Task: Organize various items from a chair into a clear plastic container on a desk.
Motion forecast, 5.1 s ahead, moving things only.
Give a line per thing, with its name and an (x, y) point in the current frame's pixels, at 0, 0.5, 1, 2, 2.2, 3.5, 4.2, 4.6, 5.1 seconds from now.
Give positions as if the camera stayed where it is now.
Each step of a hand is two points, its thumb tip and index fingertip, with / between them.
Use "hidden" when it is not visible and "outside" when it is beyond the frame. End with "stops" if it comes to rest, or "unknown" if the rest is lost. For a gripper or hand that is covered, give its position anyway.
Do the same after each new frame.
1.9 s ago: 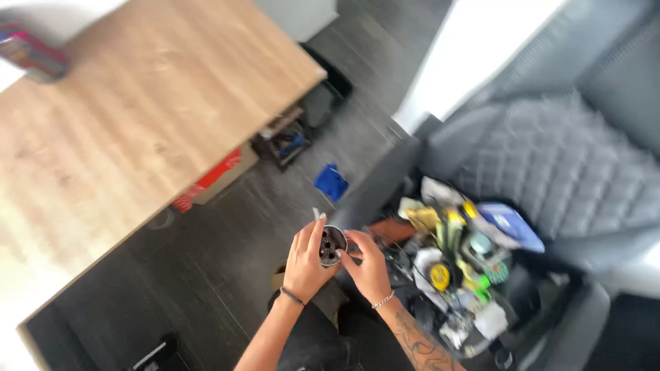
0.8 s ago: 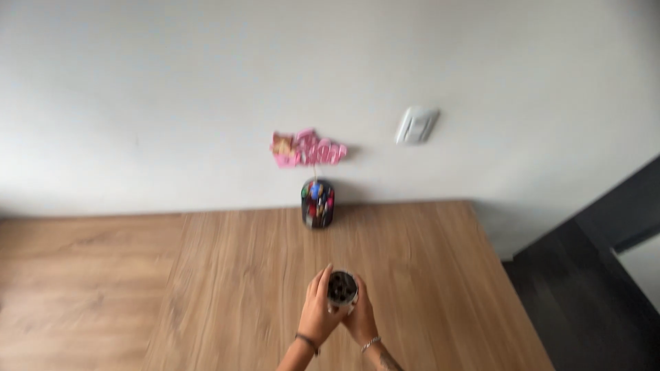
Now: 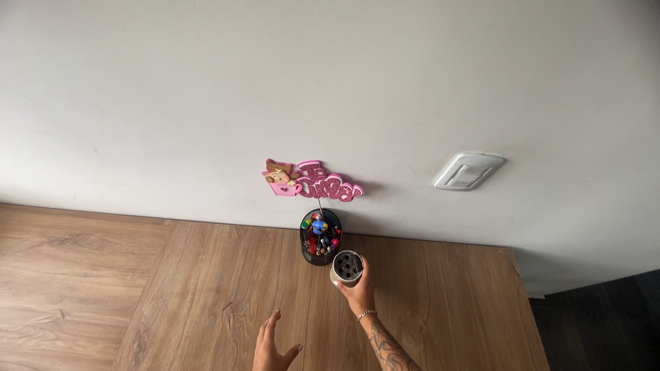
left hand: (300, 347)/(278, 308) (310, 346)/(297, 305) outside outside outside outside outside outside outside
right hand: (335, 281)/(360, 255) (356, 312)/(389, 291) outside outside outside outside outside outside outside

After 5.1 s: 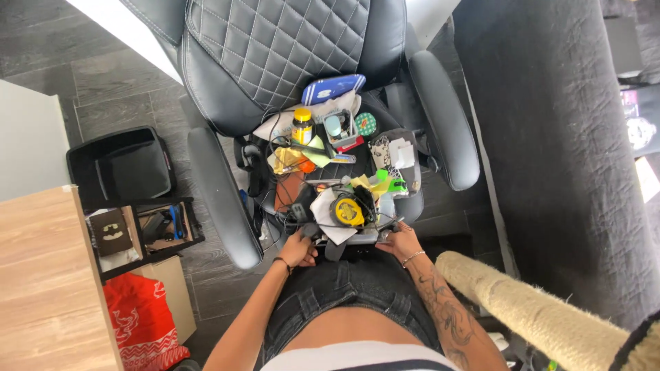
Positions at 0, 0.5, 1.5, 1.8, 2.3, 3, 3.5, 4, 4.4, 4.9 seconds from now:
clear plastic container full of items: (351, 211) (352, 196) (345, 194) (348, 190) (348, 190) (354, 194) (335, 207) (303, 271) outside outside
yellow and black tape measure: (348, 211) (353, 190) (345, 189) (347, 188) (343, 187) (357, 191) (333, 204) (289, 286) outside outside
bunch of white paper notes: (329, 216) (338, 194) (327, 192) (329, 201) (326, 194) (337, 192) (316, 210) (282, 294) outside outside
small clear zip bag: hidden hidden hidden hidden hidden hidden hidden (342, 280) outside outside
black cable with plug: (278, 222) (290, 192) (283, 123) (299, 107) (332, 158) (295, 96) outside stops
left hand: (307, 237)/(312, 230) (305, 208)/(304, 203) (277, 114)/(273, 100) (346, 178)/(355, 171) (339, 165)/(338, 164) (283, 91)/(282, 85) (271, 204)/(272, 199) (261, 309)/(268, 300) outside outside
right hand: (386, 236)/(386, 215) (387, 224)/(387, 209) (375, 222)/(375, 206) (372, 214)/(373, 196) (375, 215)/(374, 199) (383, 222)/(383, 204) (372, 230)/(369, 211) (364, 270)/(357, 250) outside/(298, 368) outside

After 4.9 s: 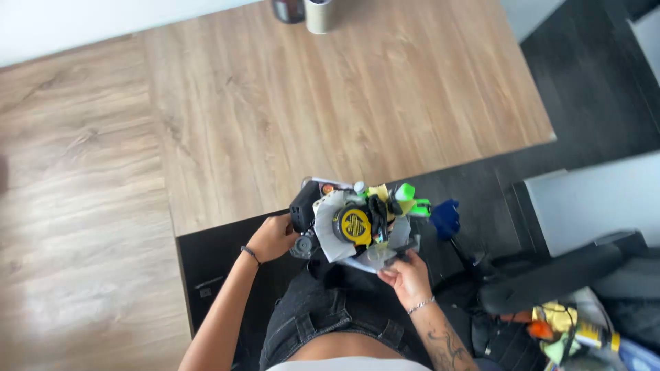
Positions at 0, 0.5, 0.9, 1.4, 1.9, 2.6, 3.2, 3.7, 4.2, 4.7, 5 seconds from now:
clear plastic container full of items: (356, 225) (312, 162) (300, 156) (301, 137) (298, 122) stops
yellow and black tape measure: (354, 225) (310, 162) (302, 156) (302, 136) (299, 117) (201, 137) (240, 171) (231, 163) stops
bunch of white paper notes: (332, 228) (292, 171) (284, 163) (287, 147) (283, 137) (277, 118) (283, 133) (287, 118) (283, 98) (279, 110) (264, 122)
small clear zip bag: (379, 254) (332, 168) (318, 160) (315, 138) hidden hidden hidden hidden hidden hidden hidden
left hand: (297, 237)/(290, 234) (269, 185)/(265, 186) (263, 175)/(256, 178) (255, 158)/(253, 149) (303, 135)/(295, 99) (220, 145)/(181, 121) (249, 183)/(229, 156) (258, 131)/(241, 100) (280, 111)/(277, 96) (263, 102)/(279, 96) (257, 125)/(258, 109)
right hand: (392, 261)/(394, 245) (352, 176)/(351, 166) (340, 165)/(341, 153) (352, 151)/(358, 138) (304, 113)/(300, 94) (295, 125)/(290, 108) (292, 127)/(278, 96) (293, 107)/(287, 101) (297, 88)/(294, 78) (299, 104)/(288, 98) (297, 111)/(282, 104)

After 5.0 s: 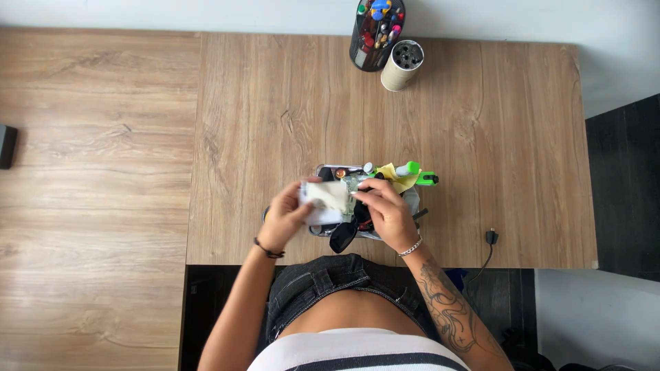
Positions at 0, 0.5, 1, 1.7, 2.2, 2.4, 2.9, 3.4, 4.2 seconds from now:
clear plastic container full of items: (363, 203) (363, 203) (363, 203) (363, 203) (363, 203) (363, 203) (360, 187) (364, 167) (316, 144)
bunch of white paper notes: (326, 202) (292, 184) (285, 173) stops
small clear zip bag: hidden (386, 222) (365, 190) (245, 189) (244, 176) stops
red smoking pipe with black stem: hidden hidden (390, 227) (378, 256) (376, 254) (376, 253) (400, 245) (407, 219) (412, 249)
left hand: (317, 204)/(321, 182) (289, 186)/(280, 174) (311, 184)/(309, 164) (248, 199)/(249, 198) (250, 198)/(225, 182) (256, 205)/(248, 195) (356, 251)/(363, 232) (374, 214)/(387, 199) (401, 250)/(411, 244)
right hand: (367, 203)/(355, 197) (375, 229)/(370, 215) (375, 174)/(370, 168) (395, 257)/(394, 252) (389, 265)/(385, 248) (389, 261)/(387, 248) (407, 255)/(408, 242) (418, 229)/(417, 221) (424, 252)/(411, 247)

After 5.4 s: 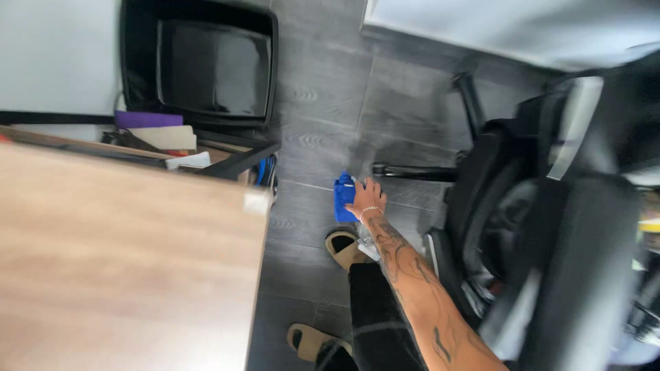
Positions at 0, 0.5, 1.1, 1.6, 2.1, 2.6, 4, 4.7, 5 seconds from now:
blue cleaning cloth: (346, 198) (355, 183) outside outside outside outside outside outside outside
right hand: (346, 206)/(355, 182) (360, 191)/(359, 181) outside outside outside outside outside outside outside

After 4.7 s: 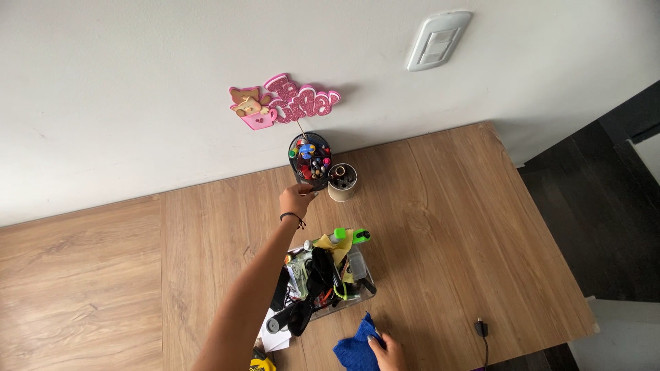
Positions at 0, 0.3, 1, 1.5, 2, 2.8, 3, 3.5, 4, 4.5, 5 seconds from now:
blue cleaning cloth: (359, 347) (359, 346) (360, 344) (367, 338) (346, 356) (353, 298) (430, 320) (420, 315) (385, 341) (354, 320) (359, 358)
left hand: (316, 193)/(310, 187) (324, 195)/(320, 189) (321, 203)/(309, 189) (290, 231)/(285, 214) (329, 354)/(325, 347) (300, 357)/(304, 333) (299, 356)/(305, 335) (299, 358)/(307, 339) (300, 354)/(306, 335) (301, 361)/(309, 342) (299, 366)/(304, 348)
right hand: (369, 336)/(371, 334) (369, 335)/(370, 330) (371, 331)/(371, 330) (374, 322)/(373, 322) (353, 339)/(359, 328) (340, 301)/(349, 281) (417, 311)/(434, 298) (401, 311)/(411, 293) (385, 361)/(377, 333) (328, 333)/(341, 301) (349, 363)/(348, 341)

